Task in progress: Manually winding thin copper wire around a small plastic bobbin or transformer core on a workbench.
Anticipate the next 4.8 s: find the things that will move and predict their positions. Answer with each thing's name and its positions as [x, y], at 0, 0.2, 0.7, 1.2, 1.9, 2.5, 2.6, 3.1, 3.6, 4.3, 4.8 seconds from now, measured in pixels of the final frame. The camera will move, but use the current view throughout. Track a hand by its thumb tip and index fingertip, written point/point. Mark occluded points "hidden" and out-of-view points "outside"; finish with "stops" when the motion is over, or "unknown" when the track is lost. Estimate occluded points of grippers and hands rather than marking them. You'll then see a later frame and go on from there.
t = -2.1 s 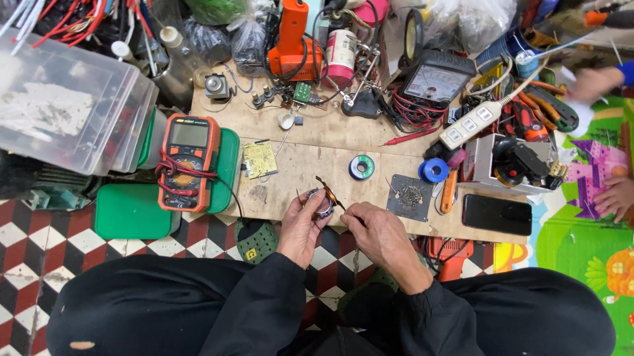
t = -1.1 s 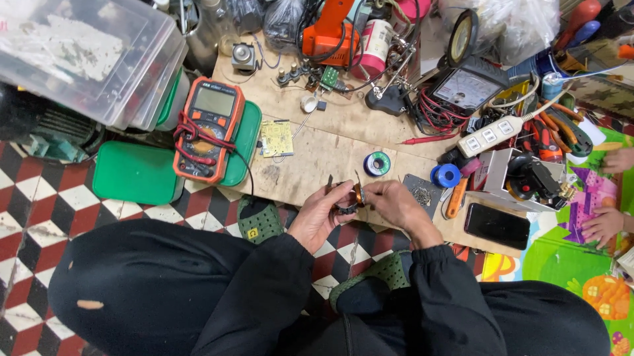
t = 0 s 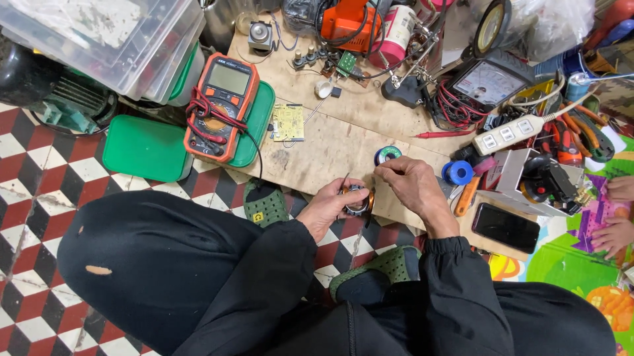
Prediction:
small black core with copper windings: [358, 200] [358, 201] [353, 197] [348, 192] [347, 189] [347, 176] [345, 175] [345, 171] [366, 173] [347, 169] [342, 178]
left hand: [369, 191]/[363, 186] [369, 195]/[362, 186] [364, 195]/[354, 184] [356, 182]/[349, 177] [351, 177]/[345, 173] [362, 174]/[348, 162] [360, 175]/[347, 161] [360, 174]/[347, 160] [378, 180]/[370, 170] [352, 165]/[337, 159] [343, 164]/[334, 165]
right hand: [383, 173]/[376, 170] [383, 173]/[376, 169] [381, 175]/[375, 172] [374, 183]/[374, 189] [367, 195]/[368, 203] [376, 192]/[374, 201] [377, 188]/[376, 199] [376, 196]/[376, 204] [379, 196]/[378, 205] [373, 194]/[370, 201] [370, 197]/[365, 201]

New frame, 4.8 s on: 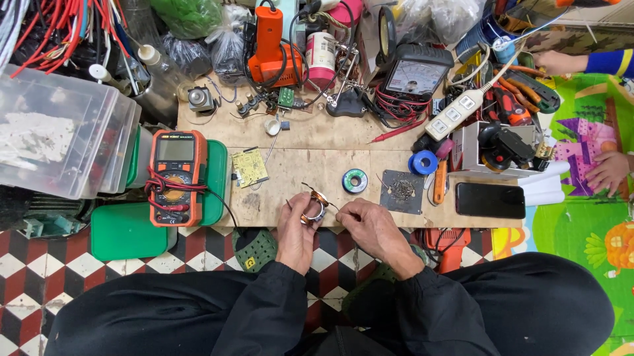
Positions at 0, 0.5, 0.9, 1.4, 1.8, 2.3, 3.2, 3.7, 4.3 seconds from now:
small black core with copper windings: [313, 207] [311, 206] [309, 204] [319, 207] [334, 217] [337, 224] [323, 209] [322, 206] [314, 204]
left hand: [309, 195]/[303, 196] [315, 194]/[299, 195] [310, 192]/[298, 195] [314, 193]/[309, 199] [338, 210]/[334, 202] [347, 224]/[337, 208] [338, 212]/[322, 197] [336, 208]/[319, 194] [321, 198]/[306, 192]
right hand: [342, 219]/[340, 224] [343, 214]/[340, 221] [341, 223]/[341, 230] [342, 221]/[339, 228] [346, 193]/[341, 194] [350, 190]/[343, 189] [352, 202]/[350, 207] [347, 212]/[346, 215] [344, 219]/[343, 226]

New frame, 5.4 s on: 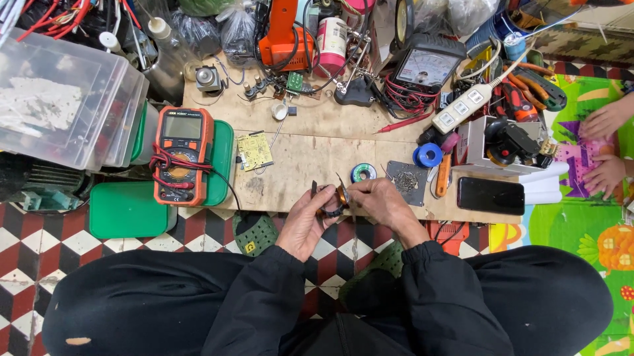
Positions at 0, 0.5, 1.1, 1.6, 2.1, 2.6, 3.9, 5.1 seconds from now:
small black core with copper windings: [332, 201] [342, 215] [336, 211] [337, 208] [336, 207] [336, 207] [322, 196] [342, 214]
left hand: [333, 188]/[329, 190] [350, 207]/[342, 200] [346, 206]/[336, 194] [351, 211]/[340, 197] [349, 209]/[340, 197] [348, 208]/[340, 196] [323, 184]/[315, 181] [344, 201]/[340, 200]
right hand: [353, 199]/[343, 196] [351, 187]/[346, 185] [354, 180]/[348, 179] [359, 184]/[353, 186] [356, 184]/[355, 190] [355, 185]/[356, 191] [345, 210]/[347, 217] [352, 190]/[344, 191]

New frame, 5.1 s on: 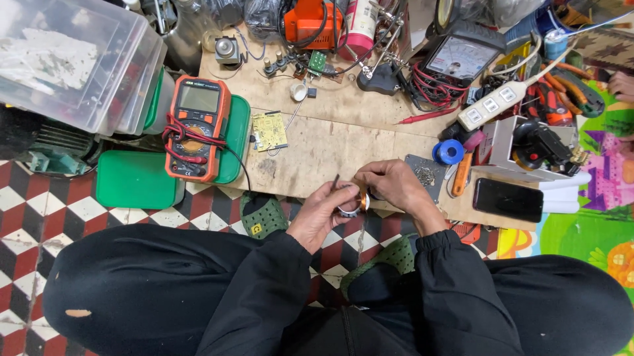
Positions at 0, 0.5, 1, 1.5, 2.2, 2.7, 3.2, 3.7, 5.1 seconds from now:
small black core with copper windings: [353, 202] [352, 213] [353, 212] [349, 211] [346, 204] [342, 197] [355, 207] [351, 202] [341, 181]
left hand: [356, 189]/[352, 187] [360, 202]/[357, 195] [360, 205]/[354, 196] [359, 206]/[350, 196] [356, 197]/[347, 189] [349, 189]/[340, 184] [370, 207]/[360, 192] [361, 199]/[352, 188] [354, 184]/[337, 170]
right hand: [365, 178]/[356, 179] [371, 178]/[363, 177] [377, 179]/[368, 179] [375, 181]/[368, 180] [372, 188]/[370, 193] [374, 193]/[371, 199] [388, 166]/[381, 174] [384, 175]/[380, 184] [373, 197]/[371, 204]

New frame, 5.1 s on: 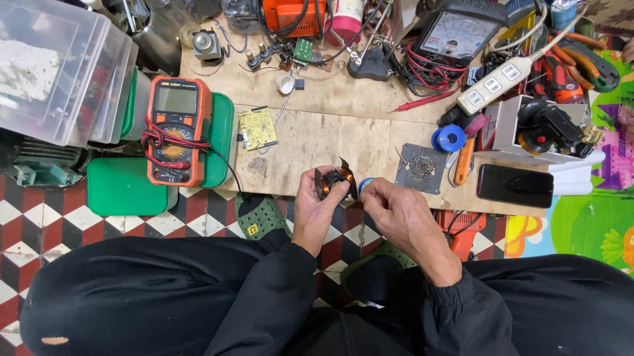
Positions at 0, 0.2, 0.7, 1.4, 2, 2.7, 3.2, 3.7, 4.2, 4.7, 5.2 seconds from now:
small black core with copper windings: [335, 182] [333, 183] [338, 185] [333, 183] [325, 182] [322, 179] [318, 150] [344, 156] [354, 177] [356, 184] [349, 185]
blue wire spool with green label: [367, 186] [367, 186] [367, 186] [367, 186] [367, 186] [367, 186] [367, 145] [363, 135] stops
left hand: [348, 185]/[330, 170] [345, 186]/[329, 172] [350, 188]/[335, 175] [339, 180]/[329, 170] [340, 176]/[321, 168] [333, 165]/[319, 167] [323, 139]/[314, 140] [340, 139]/[340, 145] [356, 157]/[356, 160] [368, 171]/[361, 164] [361, 177]/[350, 165]
right hand: [368, 198]/[367, 205] [369, 196]/[367, 202] [369, 187]/[364, 192] [364, 195]/[364, 200] [361, 201]/[362, 208] [365, 218]/[360, 225] [362, 171]/[361, 177] [369, 147]/[373, 156] [368, 140]/[369, 148] [369, 138]/[375, 145] [367, 135]/[368, 143]

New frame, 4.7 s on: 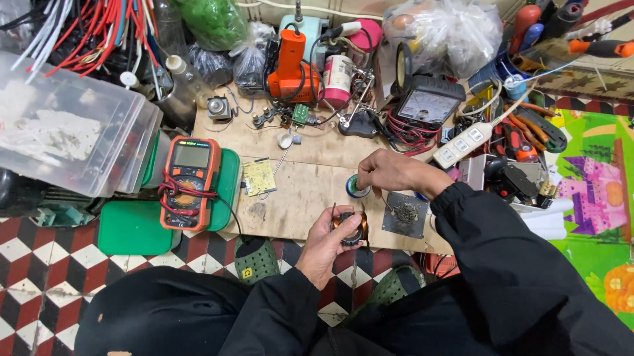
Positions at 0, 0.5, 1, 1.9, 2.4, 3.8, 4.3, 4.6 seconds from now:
small black core with copper windings: [350, 227] [344, 228] [340, 223] [327, 214] [324, 213] [322, 218] stops
left hand: [360, 216]/[354, 209] [354, 220]/[344, 209] [358, 232]/[343, 212] [342, 217]/[327, 203] [334, 209]/[324, 201] [310, 205]/[324, 219] [314, 211]/[334, 215] [318, 212]/[340, 214]
right hand: [360, 186]/[366, 192] [358, 183]/[359, 190] [355, 190]/[366, 199] [355, 214]/[363, 223] [353, 219]/[363, 227] [350, 221]/[364, 233] [355, 218]/[363, 228] [358, 211]/[367, 221]

